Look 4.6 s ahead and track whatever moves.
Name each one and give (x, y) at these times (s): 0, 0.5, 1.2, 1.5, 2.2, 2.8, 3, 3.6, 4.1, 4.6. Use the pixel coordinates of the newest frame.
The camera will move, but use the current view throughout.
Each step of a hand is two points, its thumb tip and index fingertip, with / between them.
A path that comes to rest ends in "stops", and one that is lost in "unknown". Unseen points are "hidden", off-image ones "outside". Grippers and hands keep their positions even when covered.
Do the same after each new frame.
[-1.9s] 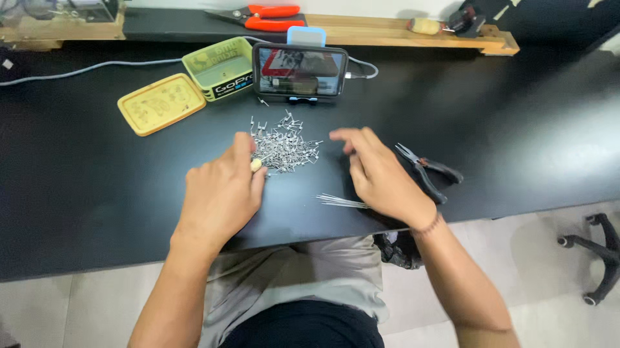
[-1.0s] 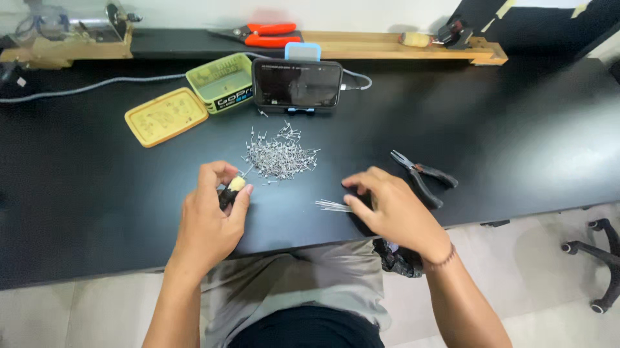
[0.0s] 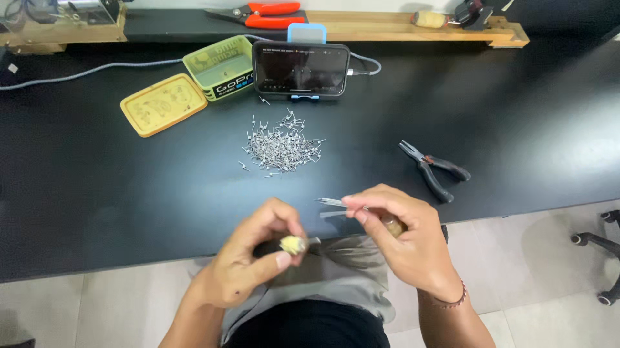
black-handled rod tool with yellow collar: (288, 246) (309, 265) (297, 229) (304, 229) (318, 232) (321, 225) (312, 220) (318, 221) (311, 219) (321, 220)
short wooden wire-winding tool: (392, 226) (377, 225) (356, 224) (349, 215) (345, 226) (345, 221) (338, 215) stops
thin metal wire: hidden (327, 255) (321, 231) (323, 224) (327, 208) (324, 224) (323, 229) (326, 213) stops
left hand: (291, 255)/(297, 239) (314, 270)/(316, 260) (309, 238)/(310, 228) (312, 238)/(317, 226) (321, 243)/(319, 223) (320, 230)/(341, 211) (316, 227)/(319, 213) (317, 221)/(313, 219) (313, 231)/(313, 215) (312, 223)/(312, 226)
right hand: (359, 212)/(345, 204) (348, 231)/(332, 248) (369, 226)/(349, 225) (353, 229)/(352, 207) (348, 211)/(375, 236) (350, 197)/(332, 228) (338, 224)/(344, 211) (349, 197)/(370, 225) (350, 220)/(347, 199) (348, 200)/(346, 226)

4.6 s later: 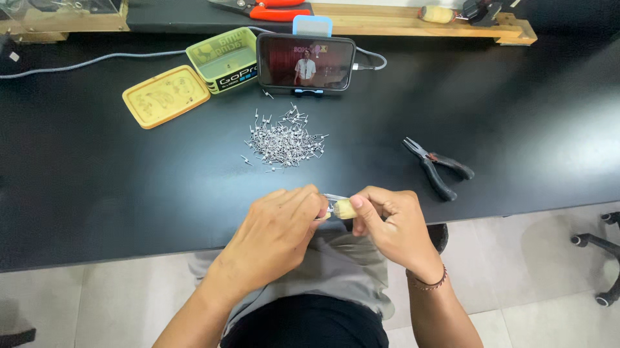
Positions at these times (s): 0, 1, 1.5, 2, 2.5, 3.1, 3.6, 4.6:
black-handled rod tool with yellow collar: (325, 215) (287, 166) (295, 186) (319, 257) (321, 257) (308, 223) (317, 226) (313, 224)
short wooden wire-winding tool: (347, 209) (381, 208) (398, 207) (392, 246) (381, 238) (367, 229) (347, 218) (341, 223)
thin metal wire: hidden hidden (357, 182) (334, 258) (334, 258) (333, 229) (336, 230) hidden
left hand: (316, 218)/(316, 220) (288, 173)/(292, 156) (305, 190)/(308, 174) (322, 262)/(324, 252) (325, 257)/(325, 252) (313, 231)/(323, 220) (327, 239)/(327, 222) (319, 233)/(339, 215)
right hand: (352, 195)/(349, 221) (358, 202)/(359, 205) (376, 197)/(366, 185) (359, 232)/(342, 243) (352, 232)/(341, 244) (352, 240)/(339, 222) (356, 228)/(353, 215) (342, 237)/(348, 222)

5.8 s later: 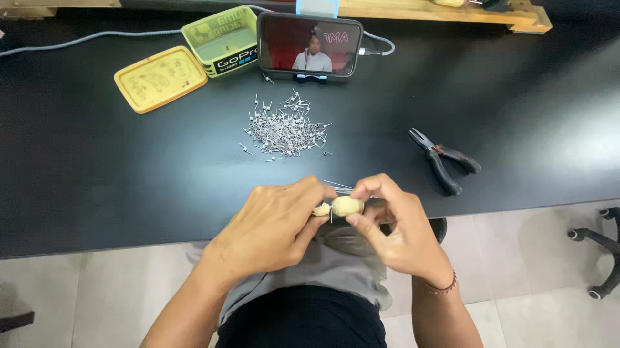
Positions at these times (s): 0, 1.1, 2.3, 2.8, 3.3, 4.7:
black-handled rod tool with yellow collar: (321, 210) (284, 162) (319, 246) (308, 215) (313, 212) (318, 208)
short wooden wire-winding tool: (347, 206) hidden hidden hidden (359, 201) (345, 204)
thin metal wire: hidden hidden (334, 245) (324, 220) (332, 215) (328, 216)
left hand: (322, 215)/(328, 202) (291, 170)/(283, 150) (322, 252)/(324, 242) (311, 227)/(322, 214) (321, 225)/(329, 210) (322, 213)/(323, 204)
right hand: (349, 215)/(354, 201) (363, 194)/(363, 197) (361, 218)/(346, 235) (343, 233)/(329, 225) (364, 216)/(364, 193) (346, 213)/(355, 200)

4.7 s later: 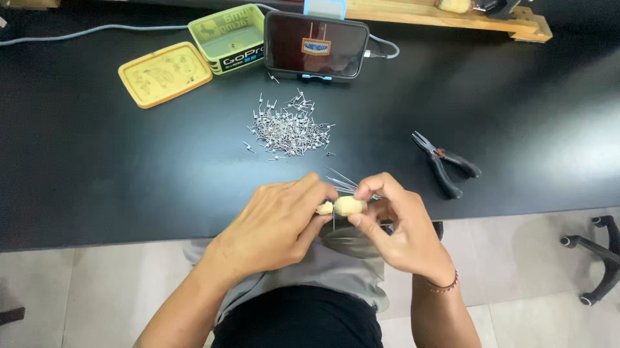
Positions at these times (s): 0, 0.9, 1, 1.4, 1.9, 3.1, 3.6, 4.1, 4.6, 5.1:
black-handled rod tool with yellow collar: (324, 209) (325, 208) (321, 205) (282, 151) (298, 213) (313, 209) (320, 210) (329, 211) (327, 206) (324, 203)
short wooden wire-winding tool: (350, 206) (353, 201) (360, 197) (379, 202) (404, 210) (367, 199) (350, 205) (350, 207) (350, 202) (349, 199)
thin metal wire: (333, 217) (335, 201) hidden hidden hidden hidden hidden hidden hidden hidden
thin metal wire: hidden hidden hidden hidden (355, 194) (332, 215) (338, 219) (336, 219) (335, 213) (332, 208)
left hand: (328, 214)/(328, 205) (327, 215)/(322, 203) (330, 220)/(322, 199) (301, 179)/(272, 147) (309, 230)/(308, 205) (312, 220)/(325, 207) (327, 219)/(329, 209) (325, 217)/(343, 201) (326, 212)/(336, 199) (323, 207)/(329, 198)
right hand: (351, 214)/(360, 202) (352, 206)/(352, 193) (364, 202)/(362, 188) (364, 193)/(364, 184) (377, 196)/(369, 181) (369, 213)/(376, 194) (356, 214)/(351, 198) (356, 200)/(347, 185) (349, 214)/(358, 196) (351, 211)/(358, 196)

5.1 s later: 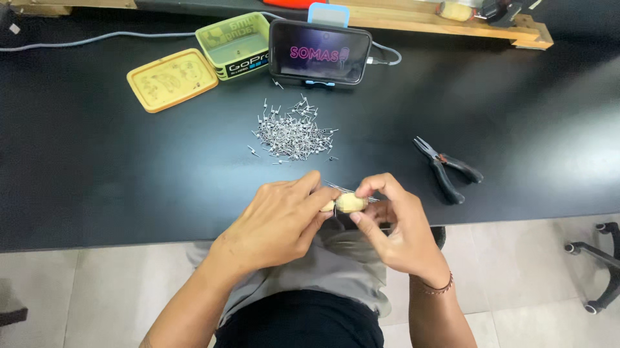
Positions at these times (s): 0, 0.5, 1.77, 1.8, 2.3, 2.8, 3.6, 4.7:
black-handled rod tool with yellow collar: (327, 206) (326, 204) (331, 251) (332, 251) (324, 220) (323, 213) (337, 220) (330, 208)
short wooden wire-winding tool: (352, 202) (356, 198) (403, 242) (402, 243) (396, 242) (369, 205) (359, 215) (353, 205)
thin metal wire: (335, 211) (338, 198) hidden hidden hidden hidden hidden hidden
thin metal wire: hidden hidden (346, 251) (346, 251) (339, 225) (342, 216) (344, 226) (338, 213)
left hand: (326, 210)/(332, 201) (332, 215)/(326, 196) (336, 258)/(335, 249) (337, 258)/(335, 250) (330, 230)/(339, 218) (325, 224)/(337, 210) (336, 225)/(356, 202) (331, 214)/(336, 202)
right hand: (354, 214)/(361, 199) (357, 205)/(354, 190) (374, 229)/(355, 239) (373, 229)/(355, 239) (352, 236)/(345, 230) (372, 219)/(371, 195) (370, 202)/(353, 194) (357, 215)/(367, 202)

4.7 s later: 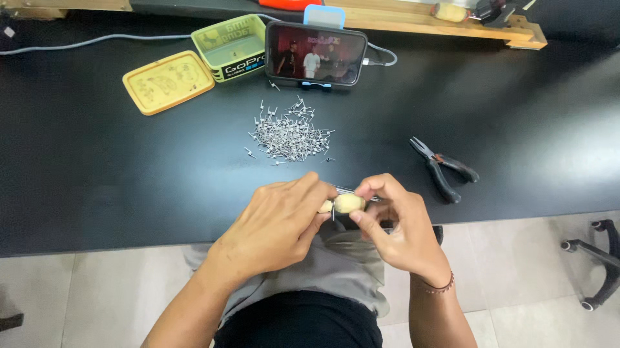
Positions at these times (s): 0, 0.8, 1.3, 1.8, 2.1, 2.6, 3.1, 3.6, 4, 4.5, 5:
black-handled rod tool with yellow collar: (325, 207) (308, 199) (295, 193) (327, 247) (327, 244) (315, 210) (323, 212) (335, 222) (329, 212) (328, 209) (326, 206)
short wooden wire-winding tool: (349, 203) (391, 208) (398, 206) (397, 234) (395, 235) (367, 219) (352, 206) (360, 218) (354, 209) (354, 207) (350, 204)
thin metal wire: hidden hidden (359, 182) (341, 243) (340, 244) (335, 214) (340, 217) (345, 215) (340, 196) (338, 203) (335, 200)
left hand: (327, 212)/(331, 200) (267, 164)/(278, 145) (304, 199)/(299, 185) (330, 251)/(330, 245) (331, 248)/(331, 240) (317, 220)/(329, 207) (330, 221)/(334, 208) (338, 228)/(350, 206) (330, 220)/(327, 206) (329, 214)/(338, 200) (325, 208)/(322, 204)
right hand: (352, 213)/(362, 200) (363, 199)/(356, 194) (377, 192)/(374, 196) (363, 220)/(349, 231) (361, 221)/(348, 231) (367, 226)/(346, 212) (361, 215)/(360, 201) (368, 196)/(391, 228) (362, 200)/(367, 217) (365, 186)/(376, 223) (361, 185)/(373, 224)

